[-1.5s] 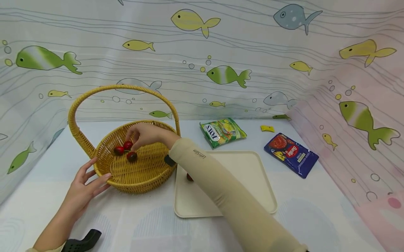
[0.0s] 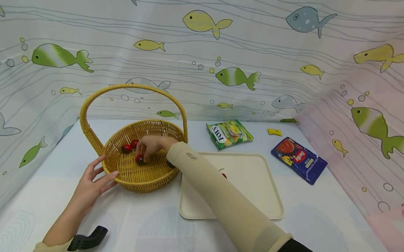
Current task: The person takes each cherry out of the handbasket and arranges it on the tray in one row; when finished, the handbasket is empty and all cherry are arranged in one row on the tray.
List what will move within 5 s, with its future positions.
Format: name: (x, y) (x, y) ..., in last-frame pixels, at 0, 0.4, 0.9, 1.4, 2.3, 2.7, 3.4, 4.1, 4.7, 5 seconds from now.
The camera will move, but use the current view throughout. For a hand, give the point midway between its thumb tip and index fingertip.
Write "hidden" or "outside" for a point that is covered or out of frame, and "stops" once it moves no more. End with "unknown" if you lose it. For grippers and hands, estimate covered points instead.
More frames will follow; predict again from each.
dark red cherry: (140, 159) (139, 159) (134, 151) (143, 152) (186, 168) (201, 173) (222, 174) (234, 178) stops
right hand: (136, 159) (134, 160) (130, 153) (140, 153) (181, 170) (197, 175) (217, 175) (231, 180) stops

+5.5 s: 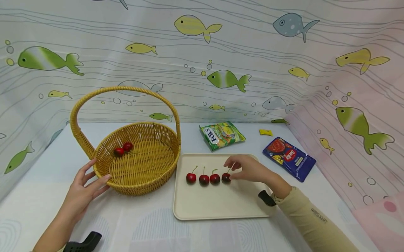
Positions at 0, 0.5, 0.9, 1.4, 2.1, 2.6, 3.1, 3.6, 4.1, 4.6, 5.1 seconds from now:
right hand: (224, 173) (213, 167) (200, 165) (185, 164) (161, 161) (143, 155) (126, 154) (122, 148) (122, 148) (125, 150) (124, 153)

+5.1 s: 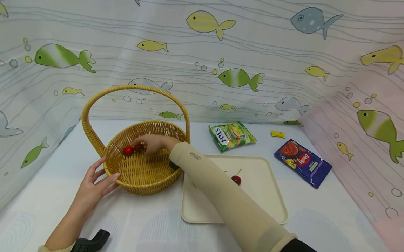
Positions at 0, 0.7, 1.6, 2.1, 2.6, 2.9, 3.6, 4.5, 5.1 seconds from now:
red cherry: (139, 148) (140, 152) (185, 162) (211, 167) (230, 173) (240, 175) (250, 181) stops
right hand: (133, 151) (134, 155) (179, 165) (205, 171) (223, 177) (235, 177) (242, 184) (242, 181) (233, 170)

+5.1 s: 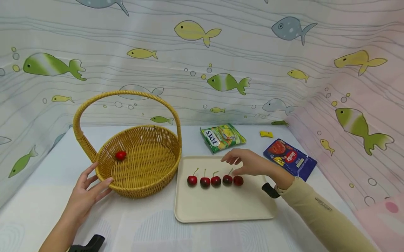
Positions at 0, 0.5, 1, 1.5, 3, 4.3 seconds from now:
red cherry: (121, 155) (121, 155) (121, 155) (121, 155) (121, 155) (117, 172)
right hand: (223, 169) (202, 164) (179, 165) (155, 166) (118, 157) (113, 172)

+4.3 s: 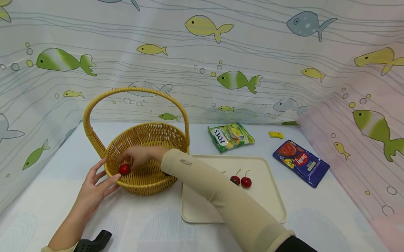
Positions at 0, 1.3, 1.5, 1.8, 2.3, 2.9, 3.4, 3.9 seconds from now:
red cherry: (125, 169) (137, 159) (148, 163) (167, 165) (197, 170) (231, 177) (255, 177) (262, 179)
right hand: (120, 169) (132, 161) (144, 165) (162, 167) (193, 173) (225, 178) (248, 180) (257, 181)

